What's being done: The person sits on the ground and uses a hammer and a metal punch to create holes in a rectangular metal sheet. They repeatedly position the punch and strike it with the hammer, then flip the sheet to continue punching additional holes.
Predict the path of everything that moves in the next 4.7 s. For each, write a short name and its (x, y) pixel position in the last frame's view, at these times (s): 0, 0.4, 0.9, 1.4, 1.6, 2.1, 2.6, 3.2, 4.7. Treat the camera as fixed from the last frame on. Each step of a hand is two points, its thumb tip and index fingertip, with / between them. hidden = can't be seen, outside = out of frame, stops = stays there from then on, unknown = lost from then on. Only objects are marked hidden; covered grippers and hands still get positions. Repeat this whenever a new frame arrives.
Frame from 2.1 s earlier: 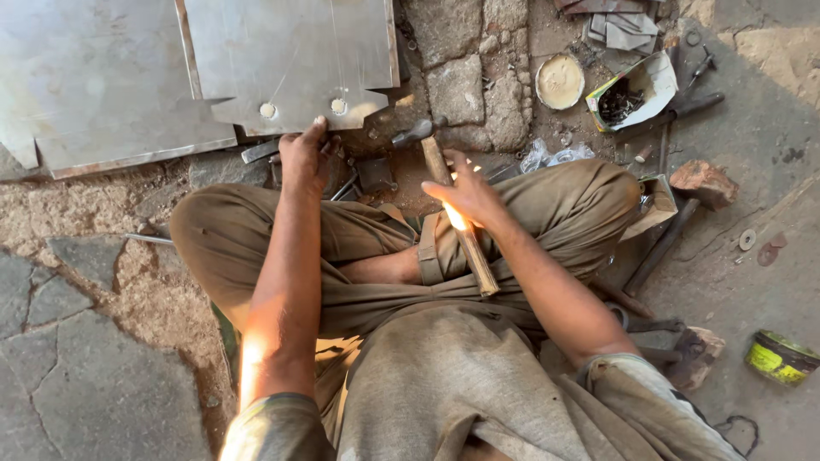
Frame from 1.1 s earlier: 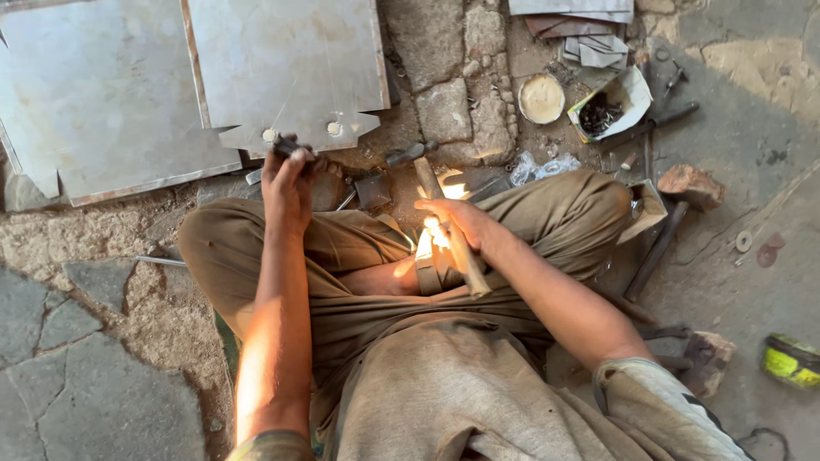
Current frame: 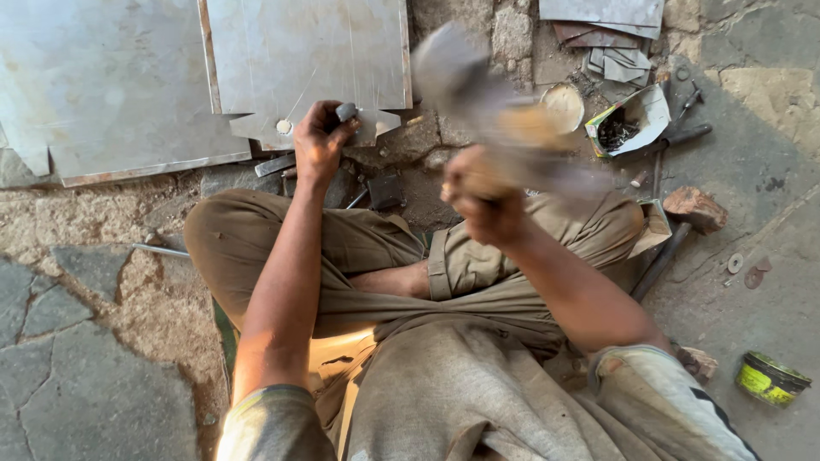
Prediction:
ball-peen hammer with wooden handle: (506, 134) (415, 137) (414, 146) (428, 164) (468, 199) (468, 187) (474, 224) (474, 224) (458, 187)
notched metal sheet with two holes and a rusty back: (307, 54) (307, 54) (307, 54) (307, 54) (307, 54) (333, 14) (363, 18) (339, 45) (320, 37)
thick steel punch: (343, 114) (335, 113) (333, 111) (323, 106) (283, 126) hidden hidden (290, 130) (341, 159)
left hand: (355, 121)/(346, 107) (346, 122)/(336, 107) (342, 120)/(335, 102) (331, 112)/(321, 98) (283, 123)/(262, 115) (292, 88)/(289, 90) (318, 110)/(310, 106) (297, 135)/(282, 118) (357, 157)/(345, 126)
right hand: (459, 180)/(451, 153) (419, 166)/(421, 158) (401, 157)/(412, 158) (419, 168)/(419, 157) (460, 175)/(455, 199) (420, 132)/(427, 119) (424, 71)/(421, 66) (410, 112)/(408, 117) (448, 208)/(451, 204)

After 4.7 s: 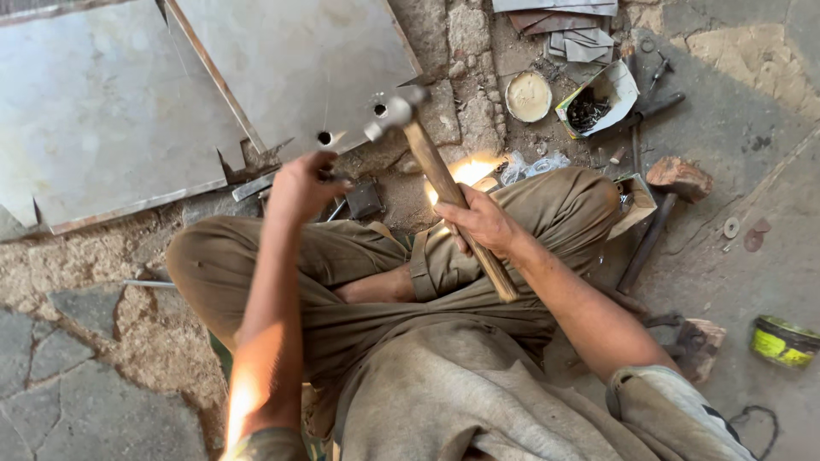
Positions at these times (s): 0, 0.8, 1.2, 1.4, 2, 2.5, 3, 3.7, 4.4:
ball-peen hammer with wooden handle: (442, 186) (444, 221) (444, 221) (444, 221) (444, 221) (444, 221) (444, 221) (448, 226) (447, 183)
notched metal sheet with two holes and a rusty back: (292, 58) (161, 7) (309, 49) (308, 43) (313, 63) (317, 46) (320, 41) (322, 50) (310, 43)
small hollow cylindrical metal die: hidden (319, 174) (387, 220) stops
left hand: (344, 169)/(329, 140) (179, 97)/(147, 88) (303, 160)/(296, 148) (298, 139)/(287, 122) (304, 146)/(300, 142) (296, 126)/(301, 122) (305, 124)/(311, 118) (314, 124)/(309, 121) (350, 142)/(325, 97)
right hand: (438, 207)/(442, 203) (315, 187)/(302, 152) (387, 133)/(389, 118) (352, 124)/(374, 119) (370, 123)/(378, 122) (379, 115)/(380, 121) (374, 104)/(378, 107) (402, 168)/(388, 170) (432, 193)/(437, 191)

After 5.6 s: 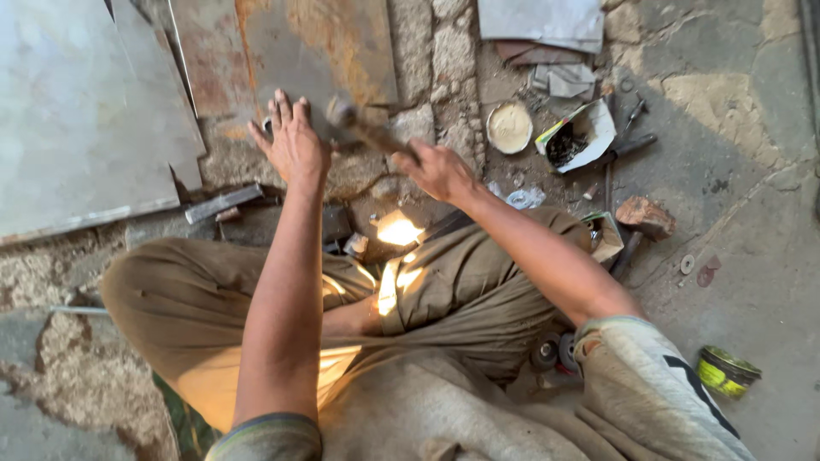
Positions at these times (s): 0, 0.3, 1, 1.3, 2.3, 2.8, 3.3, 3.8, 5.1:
ball-peen hammer with wooden handle: (400, 151) (406, 148) (400, 142) (402, 134) (376, 144) (377, 148) (362, 143) (363, 137) (384, 150)
notched metal sheet with two holes and a rusty back: (284, 54) (284, 54) (284, 54) (298, 48) (320, 45) (318, 43) (316, 43) (308, 34) (274, 55)
left hand: (321, 148)/(300, 103) (317, 144)/(298, 99) (335, 142)/(307, 98) (277, 128)/(238, 127) (312, 132)/(298, 132) (309, 133)/(296, 135) (307, 134)/(293, 137) (297, 132)/(282, 135) (314, 145)/(301, 100)
right hand: (407, 151)/(411, 154) (405, 153)/(420, 162) (396, 139)/(410, 148) (405, 133)/(414, 152) (379, 146)/(385, 152) (381, 148)/(388, 153) (358, 145)/(375, 146) (361, 138)/(377, 150) (386, 156)/(401, 167)

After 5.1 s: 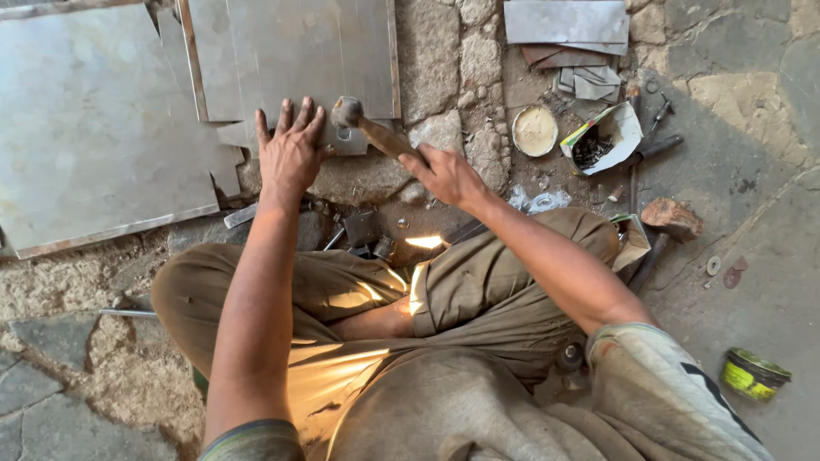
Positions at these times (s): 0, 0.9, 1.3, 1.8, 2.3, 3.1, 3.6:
ball-peen hammer with wooden handle: (402, 154) (391, 150) (441, 172) (477, 151) stops
notched metal sheet with two holes and a rusty back: (295, 61) (333, 70) (339, 88) stops
thick steel punch: hidden hidden hidden hidden hidden (138, 118) outside
left hand: (333, 149)/(320, 105) (298, 100)/(242, 91) (287, 100)/(251, 87) (326, 192)/(319, 193) (320, 163)/(310, 153) (208, 121)/(181, 121) (139, 272)/(114, 273)
right hand: (405, 159)/(419, 170) (400, 157)/(410, 167) (436, 164)/(449, 189) (375, 222)/(371, 214) (388, 195)/(390, 160) (544, 251)/(566, 233) (396, 202)/(399, 172)

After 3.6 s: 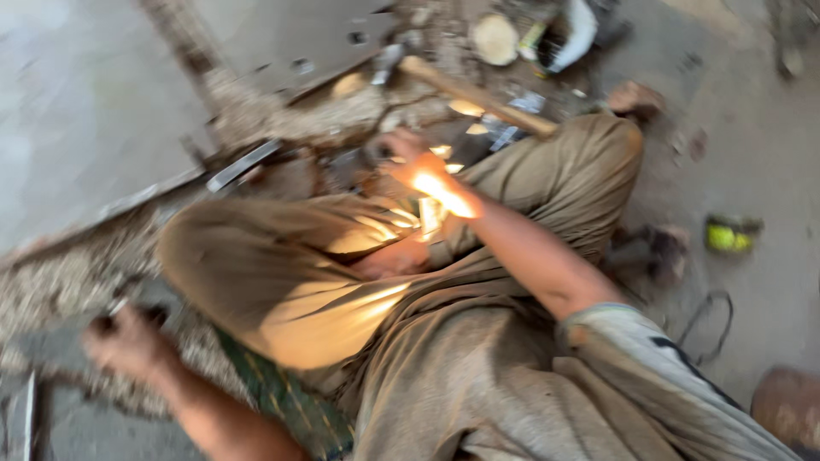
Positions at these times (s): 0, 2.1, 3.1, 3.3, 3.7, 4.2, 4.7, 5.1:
ball-peen hammer with wooden handle: (464, 92) hidden (445, 218) (447, 216) (419, 232) (372, 248) (436, 218) (436, 218)
notched metal sheet with two holes and a rusty back: (275, 32) (275, 32) (275, 32) (275, 32) (275, 32) (275, 32) (241, 36) (292, 47)
plain notched gray metal sheet: (77, 115) (77, 115) (4, 107) outside outside outside outside outside
thin steel punch: hidden hidden (99, 212) outside hidden hidden hidden (193, 66)
left hand: (122, 305)/(96, 313) (268, 294)/(255, 296) (106, 186)/(117, 190) outside outside/(22, 215) (53, 213)/(64, 225) (138, 130)/(123, 131) (220, 102)/(221, 108)

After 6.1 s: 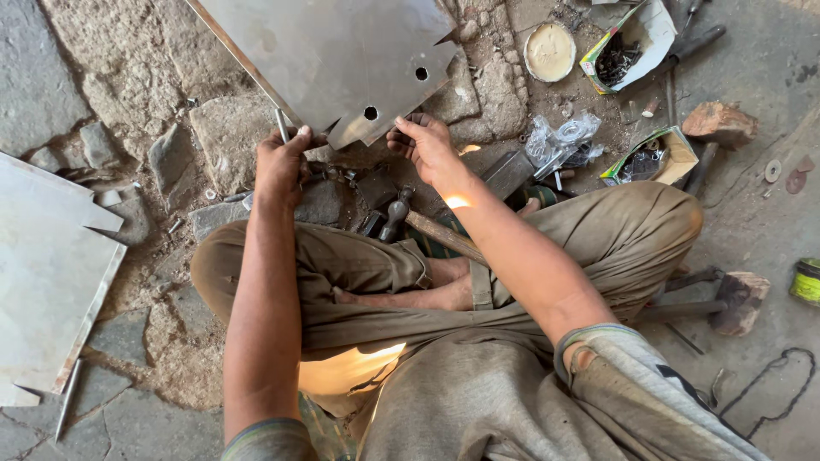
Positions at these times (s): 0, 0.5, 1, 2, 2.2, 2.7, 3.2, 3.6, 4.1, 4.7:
ball-peen hammer with wooden handle: (459, 243) (464, 241) (468, 167) (445, 153) (441, 165) (618, 101) (401, 124) (467, 190) (465, 219) (465, 219)
notched metal sheet with two holes and a rusty back: (327, 54) (325, 37) (325, 37) (325, 37) (328, 27) (356, 12) (357, 21) (285, 16) (278, 17) (322, 30)
thin steel punch: (283, 127) (299, 103) (319, 93) (288, 86) (286, 100) (294, 69) (292, 76) (197, 112) (253, 109) (245, 107)
left hand: (306, 131)/(308, 132) (298, 102)/(292, 99) (332, 100)/(326, 97) (311, 101)/(308, 96) (298, 95)/(292, 98) (317, 75)/(295, 78) (315, 81)/(298, 82) (229, 103)/(216, 103) (284, 110)/(272, 110) (274, 106)/(265, 104)
right hand: (393, 111)/(395, 114) (449, 254)/(455, 226) (473, 212)/(473, 201) (460, 187)/(465, 187) (460, 195)/(466, 203) (492, 171)/(484, 141) (427, 157)/(437, 155) (476, 194)/(475, 219) (362, 42)/(371, 52) (366, 100)/(369, 110)

